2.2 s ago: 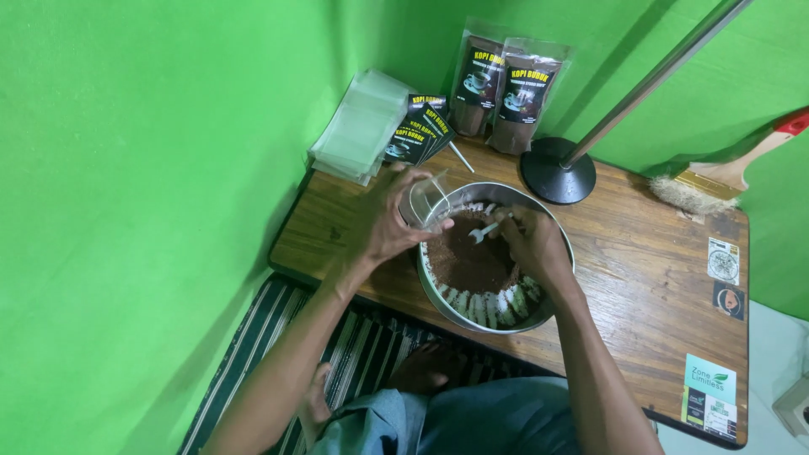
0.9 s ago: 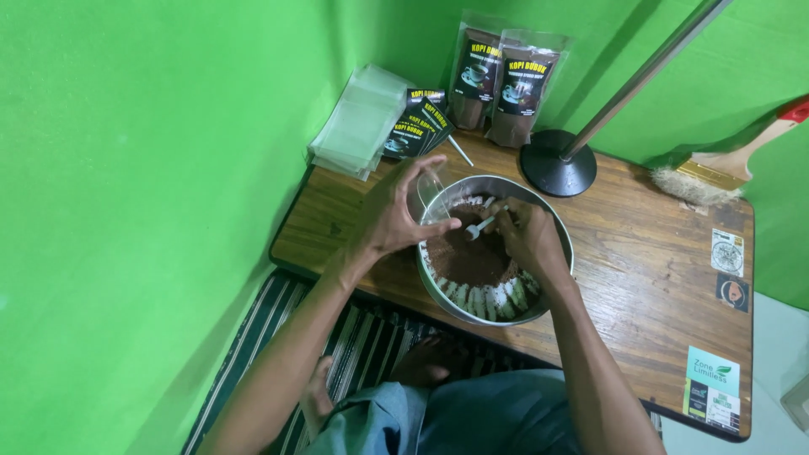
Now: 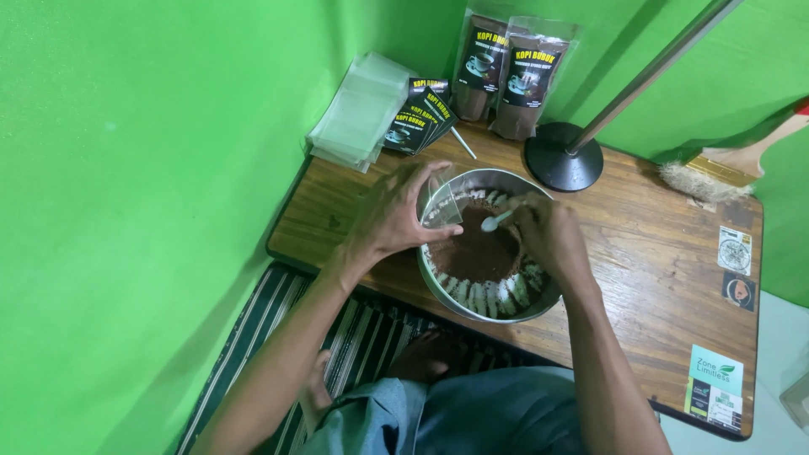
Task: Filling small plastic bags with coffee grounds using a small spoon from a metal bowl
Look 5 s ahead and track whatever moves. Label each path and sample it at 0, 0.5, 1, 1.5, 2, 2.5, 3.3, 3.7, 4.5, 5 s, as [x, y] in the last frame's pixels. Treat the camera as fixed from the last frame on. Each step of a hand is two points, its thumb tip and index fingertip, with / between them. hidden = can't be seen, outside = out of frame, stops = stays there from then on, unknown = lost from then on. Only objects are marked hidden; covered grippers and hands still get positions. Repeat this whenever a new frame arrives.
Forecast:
small pale plastic spoon: [502, 217] [497, 215] [523, 190] [489, 218] [486, 222] [499, 187] [489, 212] [517, 190] [485, 204] [481, 221]
clear plastic pouch: [439, 202] [421, 185] [444, 202] [439, 191] [437, 185] [450, 201] [438, 185] [440, 188] [428, 179] [425, 175]
left hand: [460, 227]/[449, 164] [450, 208]/[433, 146] [450, 225]/[455, 163] [455, 211]/[442, 151] [456, 203]/[438, 147] [455, 203]/[465, 159] [459, 208]/[449, 139] [450, 208]/[447, 152] [456, 200]/[438, 135] [447, 184]/[427, 138]
right hand: [513, 212]/[506, 226] [508, 204]/[498, 221] [559, 177]/[536, 180] [499, 210]/[492, 213] [504, 208]/[492, 216] [537, 182]/[514, 184] [502, 201]/[491, 210] [553, 178]/[529, 179] [494, 196]/[488, 209] [494, 210]/[483, 214]

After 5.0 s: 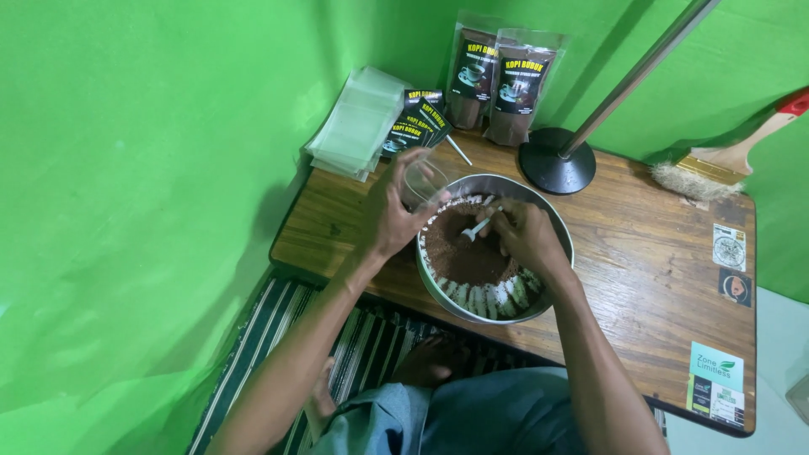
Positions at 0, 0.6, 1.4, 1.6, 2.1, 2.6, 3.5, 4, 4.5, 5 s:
small pale plastic spoon: [479, 227] [534, 194] [506, 225] [494, 230] [516, 203] [503, 204] [518, 190] [497, 205] [482, 232] [493, 181]
clear plastic pouch: [423, 185] [444, 204] [426, 190] [419, 188] [442, 199] [433, 198] [445, 200] [430, 189] [430, 178] [459, 204]
left hand: [445, 192]/[425, 149] [448, 214]/[443, 169] [456, 213]/[432, 146] [441, 200]/[424, 149] [443, 206]/[445, 162] [455, 214]/[438, 151] [441, 208]/[446, 157] [455, 209]/[437, 143] [453, 198]/[427, 145] [458, 212]/[473, 159]
right hand: [491, 217]/[482, 221] [570, 181]/[547, 184] [516, 210]/[522, 233] [501, 213]/[498, 235] [548, 187]/[523, 195] [530, 186]/[513, 198] [553, 180]/[529, 180] [519, 192]/[506, 198] [499, 223]/[486, 231] [526, 162]/[508, 174]

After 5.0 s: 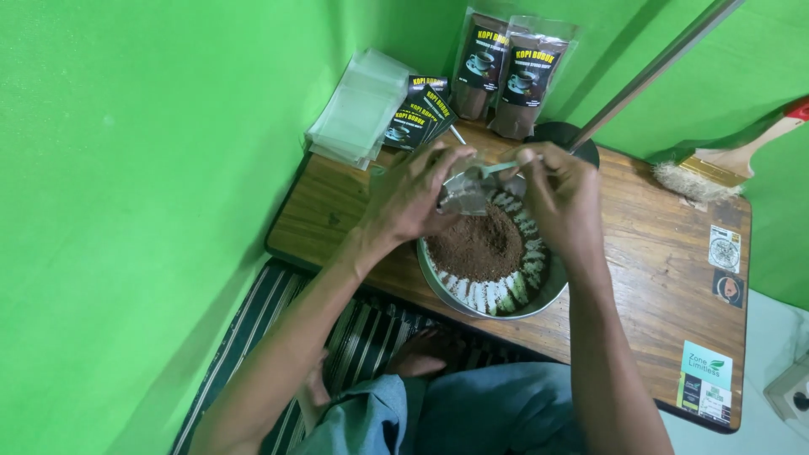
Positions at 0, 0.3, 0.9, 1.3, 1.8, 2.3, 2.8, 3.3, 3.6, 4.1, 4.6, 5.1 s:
small pale plastic spoon: [494, 168] [520, 178] [469, 208] [508, 176] [509, 178] [478, 215] [496, 200] [521, 178] [489, 212] [485, 223] [485, 182] [481, 208]
clear plastic pouch: [458, 192] [432, 161] [432, 162] [436, 178] [428, 170] [436, 170] [436, 179] [420, 174] [416, 171] [428, 173] [449, 192] [418, 168]
left hand: [456, 200]/[473, 146] [451, 185]/[442, 120] [460, 183]/[440, 131] [437, 188]/[439, 141] [457, 192]/[442, 134] [459, 194]/[442, 137] [445, 191]/[442, 143] [448, 191]/[428, 136] [444, 186]/[422, 137] [456, 191]/[432, 137] [439, 181]/[461, 153] [453, 187]/[431, 132]
right hand: [529, 150]/[510, 162] [549, 155]/[526, 168] [481, 195]/[474, 205] [544, 160]/[517, 167] [529, 156]/[512, 170] [490, 199]/[483, 213] [517, 180]/[503, 197] [556, 157]/[531, 162] [511, 195]/[498, 206] [495, 209]/[486, 225] [516, 171]/[493, 173] [495, 192]/[484, 205]

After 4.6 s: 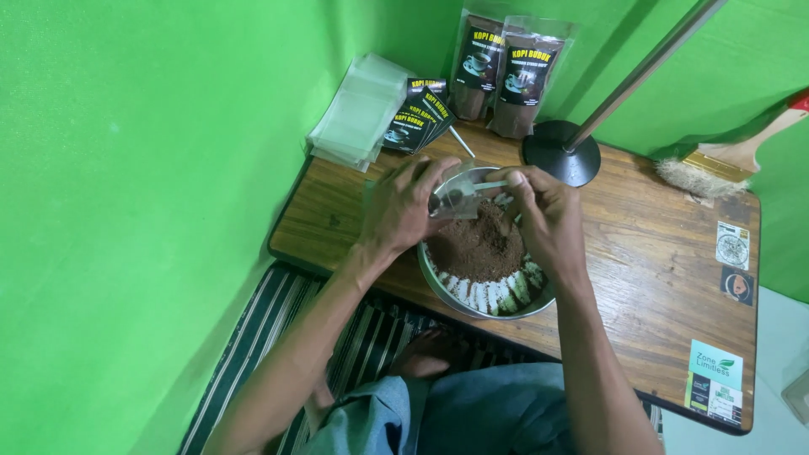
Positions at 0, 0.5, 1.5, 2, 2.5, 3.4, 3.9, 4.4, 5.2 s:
small pale plastic spoon: [485, 186] [483, 211] [525, 172] [489, 216] [481, 220] [476, 220] [478, 215] [522, 177] [471, 207]
clear plastic pouch: [450, 196] [419, 173] [448, 192] [416, 171] [419, 175] [423, 175] [424, 172] [439, 189] [423, 182]
left hand: [440, 185]/[461, 157] [453, 191]/[431, 136] [441, 200]/[455, 155] [450, 190]/[416, 128] [450, 191]/[424, 140] [444, 190]/[424, 138] [457, 193]/[427, 130] [437, 198]/[441, 151] [455, 199]/[423, 135]
right hand: [516, 174]/[493, 176] [496, 194]/[486, 208] [562, 157]/[535, 162] [509, 202]/[499, 211] [494, 206]/[483, 218] [489, 205]/[484, 217] [491, 201]/[484, 210] [560, 161]/[533, 168] [489, 196]/[482, 207]

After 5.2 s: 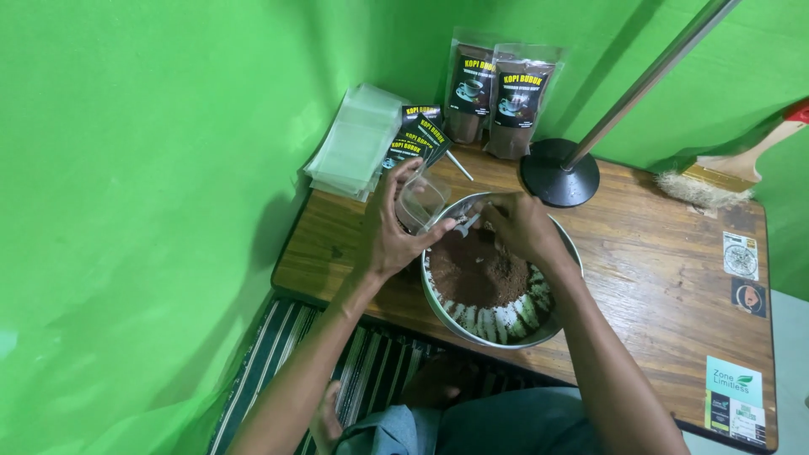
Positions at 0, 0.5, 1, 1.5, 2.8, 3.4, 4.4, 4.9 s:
small pale plastic spoon: [469, 224] [465, 233] [493, 187] [477, 227] [473, 225] [478, 237] [502, 246] [509, 233]
clear plastic pouch: [420, 203] [429, 192] [449, 205] [430, 187] [430, 185] [427, 185] [425, 187] [421, 191]
left hand: [451, 219]/[417, 158] [457, 201]/[430, 159] [458, 217]/[455, 171] [460, 201]/[438, 155] [461, 203]/[441, 159] [461, 204]/[431, 149] [452, 203]/[427, 155] [453, 207]/[423, 150]
right hand: [486, 213]/[479, 224] [477, 217]/[469, 231] [526, 176]/[505, 178] [494, 217]/[487, 231] [484, 215]/[478, 229] [491, 224]/[481, 230] [506, 231]/[508, 235] [518, 208]/[517, 219]

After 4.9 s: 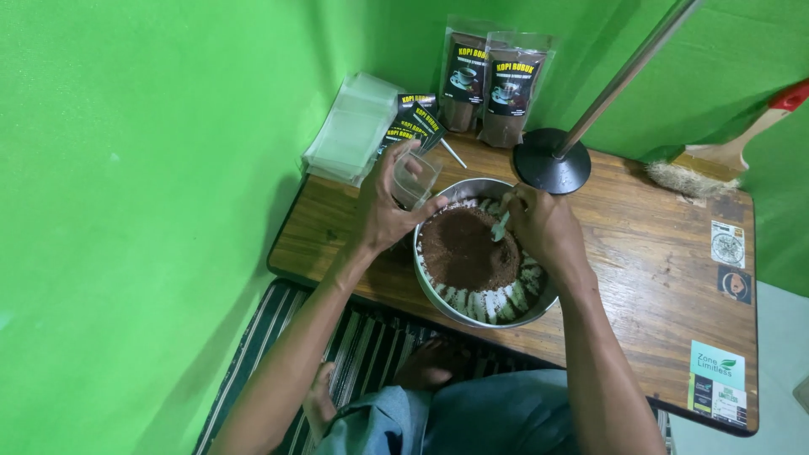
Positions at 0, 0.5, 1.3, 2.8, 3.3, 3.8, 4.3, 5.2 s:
small pale plastic spoon: [502, 224] [484, 236] [492, 202] [475, 229] [480, 221] [467, 183] [471, 219] [462, 187]
clear plastic pouch: [415, 181] [417, 177] [417, 181] [403, 182] [395, 170] [432, 189] [407, 180] [436, 197]
left hand: [446, 197]/[416, 141] [448, 190]/[422, 139] [450, 199]/[417, 131] [436, 190]/[412, 143] [429, 183]/[403, 142] [453, 204]/[443, 151] [438, 193]/[417, 144] [456, 212]/[442, 159]
right hand: [511, 199]/[511, 210] [493, 215]/[487, 230] [505, 185]/[493, 196] [488, 213]/[480, 223] [496, 204]/[487, 216] [499, 176]/[478, 174] [483, 204]/[477, 216] [489, 182]/[476, 183]

